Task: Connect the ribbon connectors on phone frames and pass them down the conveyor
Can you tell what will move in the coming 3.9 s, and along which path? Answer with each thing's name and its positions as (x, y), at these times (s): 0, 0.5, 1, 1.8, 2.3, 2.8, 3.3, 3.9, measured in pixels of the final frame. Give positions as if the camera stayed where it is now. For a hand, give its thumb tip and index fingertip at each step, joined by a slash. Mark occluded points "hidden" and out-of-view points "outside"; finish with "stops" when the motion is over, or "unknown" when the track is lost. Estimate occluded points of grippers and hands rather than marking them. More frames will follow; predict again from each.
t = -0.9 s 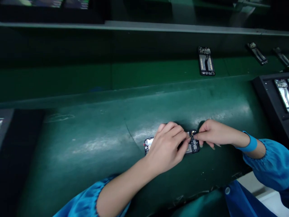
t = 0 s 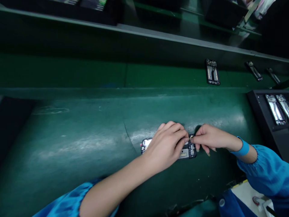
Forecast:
left hand: (185, 137)/(186, 142) (188, 134)/(187, 136) (184, 159)/(192, 139) (185, 158)/(191, 138) (185, 159)/(190, 138) (185, 155)/(189, 138) (189, 157)/(189, 143) (168, 138)/(170, 136)
right hand: (192, 142)/(198, 151) (193, 141)/(199, 149) (193, 160)/(191, 159) (196, 135)/(197, 140) (197, 135)/(197, 140) (199, 124)/(202, 135) (193, 136)/(197, 143) (192, 138)/(196, 147)

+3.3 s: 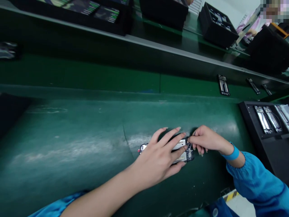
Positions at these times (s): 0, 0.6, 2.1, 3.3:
open phone frame with ribbon cable: (167, 152) (169, 154) (169, 156) (185, 150)
left hand: (186, 162)/(187, 149) (166, 143)/(168, 141) (183, 136)/(184, 142) (187, 137)/(192, 134)
right hand: (190, 142)/(193, 149) (189, 144)/(193, 152) (187, 143)/(191, 152) (194, 132)/(200, 142)

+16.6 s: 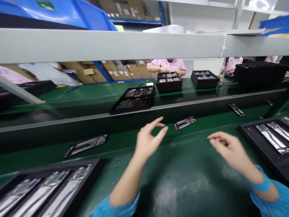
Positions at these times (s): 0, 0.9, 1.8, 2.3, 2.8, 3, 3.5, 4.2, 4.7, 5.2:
open phone frame with ribbon cable: (185, 124) (192, 164) (186, 184) (185, 183) stops
right hand: (212, 142)/(210, 142) (193, 155)/(198, 159) (202, 200)/(210, 187) (205, 185)/(206, 193) (204, 185)/(206, 192) (204, 182)/(206, 191) (203, 180)/(206, 187) (203, 181)/(206, 187) (206, 166)/(205, 175) (205, 174)/(213, 184)

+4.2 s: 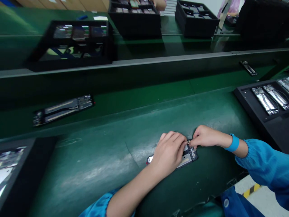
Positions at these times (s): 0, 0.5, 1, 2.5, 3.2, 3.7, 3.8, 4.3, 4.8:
open phone frame with ribbon cable: (173, 156) (173, 156) (173, 155) (170, 149) (179, 139) stops
left hand: (184, 142)/(185, 146) (185, 152)/(188, 144) (187, 163)/(189, 145) (185, 162)/(190, 146) (182, 168)/(191, 156) stops
right hand: (192, 145)/(196, 149) (198, 134)/(195, 141) (196, 141)/(202, 147) (196, 141)/(200, 152) (202, 126)/(201, 133) (186, 127)/(188, 133) (185, 127)/(188, 133) (185, 127)/(188, 133) (188, 137)/(191, 142)

